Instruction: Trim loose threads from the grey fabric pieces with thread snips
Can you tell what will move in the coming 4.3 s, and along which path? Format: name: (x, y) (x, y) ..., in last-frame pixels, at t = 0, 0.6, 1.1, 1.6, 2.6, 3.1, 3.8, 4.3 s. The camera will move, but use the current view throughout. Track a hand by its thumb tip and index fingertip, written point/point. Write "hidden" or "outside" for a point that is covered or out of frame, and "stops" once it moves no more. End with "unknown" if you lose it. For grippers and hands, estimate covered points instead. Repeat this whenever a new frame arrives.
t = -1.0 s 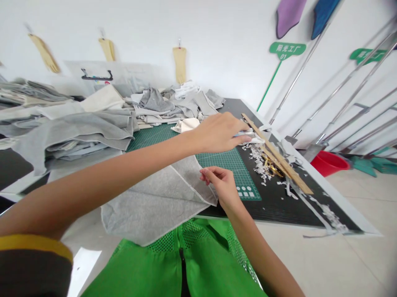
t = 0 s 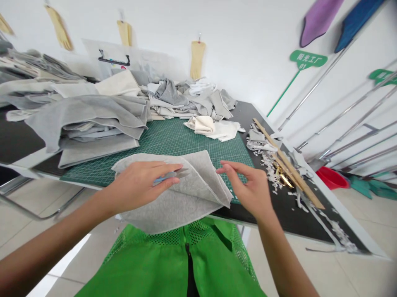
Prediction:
grey fabric piece with white stitched edge: (174, 194) (164, 196) (168, 191) (171, 191) stops
blue-handled thread snips: (171, 176) (182, 181) (185, 188) (187, 188) (187, 187) (188, 185) (182, 173) (179, 171)
left hand: (175, 182)/(183, 167) (183, 186)/(190, 173) (182, 192)/(191, 179) (182, 193)/(192, 180) (183, 191)/(193, 181) (183, 189)/(192, 180) (179, 180)/(187, 167) (178, 176)/(185, 162)
right hand: (227, 167)/(220, 168) (193, 181)/(190, 179) (194, 197)/(192, 194) (194, 196)/(193, 193) (195, 194)/(196, 197) (195, 194)/(196, 195) (214, 177)/(209, 183) (294, 178)/(296, 173)

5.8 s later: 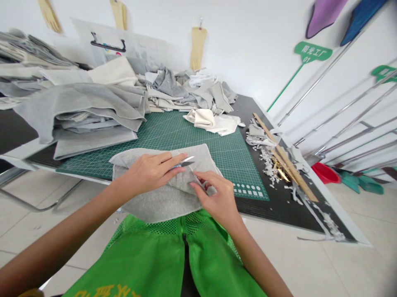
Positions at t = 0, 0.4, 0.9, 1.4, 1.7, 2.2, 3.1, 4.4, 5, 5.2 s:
blue-handled thread snips: (181, 163) (182, 166) (181, 169) (180, 170) (180, 171) (182, 168) (177, 163) (167, 152) stops
left hand: (181, 170)/(187, 157) (182, 173)/(188, 159) (184, 176)/(188, 164) (183, 176)/(188, 164) (184, 176)/(188, 164) (182, 174)/(187, 162) (178, 167)/(184, 154) (171, 154)/(173, 144) (174, 153)/(177, 144) (175, 153)/(177, 144)
right hand: (194, 184)/(191, 176) (194, 187)/(191, 180) (191, 190)/(189, 187) (204, 180)/(201, 184) (255, 164)/(252, 165) (291, 173)/(288, 169) (290, 168)/(292, 161) (216, 186)/(214, 188) (207, 180)/(204, 188) (206, 180)/(204, 188)

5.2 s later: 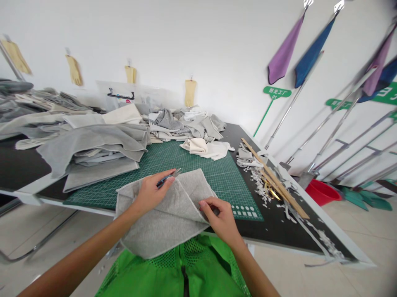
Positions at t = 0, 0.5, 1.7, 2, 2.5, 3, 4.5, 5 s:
grey fabric piece with white stitched edge: (164, 214) (164, 214) (165, 212) (166, 212) (171, 216) (172, 217) (175, 210) (176, 207)
blue-handled thread snips: (167, 178) (168, 179) (165, 173) (159, 169) (159, 172) (159, 178) (146, 169) (122, 191)
left hand: (173, 179)/(175, 171) (174, 179)/(176, 171) (170, 173)/(170, 168) (165, 168)/(164, 162) unknown
right hand: (201, 202)/(200, 211) (200, 203)/(198, 211) (222, 211)/(215, 211) (220, 205)/(216, 206) (216, 201)/(215, 204) (214, 199)/(212, 200) (201, 187)/(196, 187) (200, 184)/(196, 185)

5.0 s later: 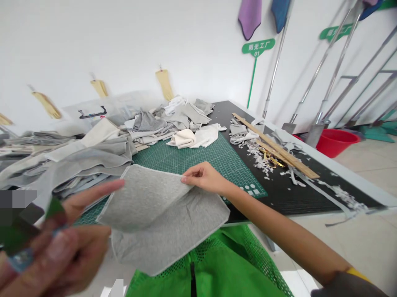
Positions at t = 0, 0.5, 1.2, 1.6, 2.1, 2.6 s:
blue-handled thread snips: (31, 239) (157, 192) (165, 192) (169, 192) stops
left hand: (98, 223)/(128, 191) (164, 194)/(166, 191) (166, 198)/(167, 192) (166, 201)/(160, 211) (169, 200)/(163, 208) (169, 199)/(163, 210)
right hand: (180, 181)/(180, 182) (180, 187)/(180, 185) (181, 191)/(178, 189) stops

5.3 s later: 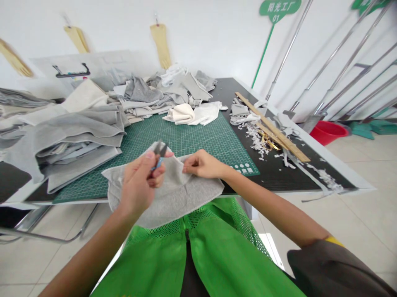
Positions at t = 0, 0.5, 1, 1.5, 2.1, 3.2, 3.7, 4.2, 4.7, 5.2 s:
blue-handled thread snips: (157, 158) (150, 160) (163, 162) (169, 161) (170, 164) (166, 158) (163, 160) (167, 163) (168, 162) (159, 163)
left hand: (154, 149)/(167, 155) (149, 154)/(163, 158) (178, 168)/(176, 156) (170, 166)/(171, 157) (177, 166)/(173, 156) (170, 158)/(172, 155) (169, 160)/(170, 156) (174, 165)/(173, 157) (172, 163)/(174, 160) (168, 161)/(172, 161)
right hand: (179, 169)/(182, 171) (182, 163)/(181, 162) (183, 165)/(179, 164) stops

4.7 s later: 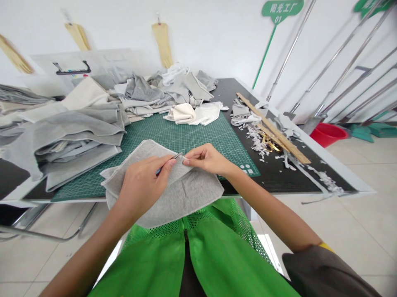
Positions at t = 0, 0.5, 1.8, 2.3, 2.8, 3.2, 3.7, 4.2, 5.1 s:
blue-handled thread snips: (169, 163) (161, 163) (160, 167) (160, 170) (158, 176) (161, 178) (168, 178) (171, 178) (167, 175)
left hand: (173, 163)/(176, 160) (169, 162)/(173, 161) (166, 170)/(171, 164) (166, 173)/(171, 168) (166, 179)/(171, 171) (166, 182)/(175, 171) (165, 184)/(176, 172) (165, 183)/(176, 173) (164, 178)/(174, 170)
right hand: (183, 166)/(179, 163) (182, 165)/(178, 163) (182, 169)/(177, 171) (183, 175)/(181, 177) (185, 179)/(181, 182) (187, 180)/(181, 181) (187, 179)/(182, 181) (187, 179)/(183, 181) (184, 176)/(185, 179)

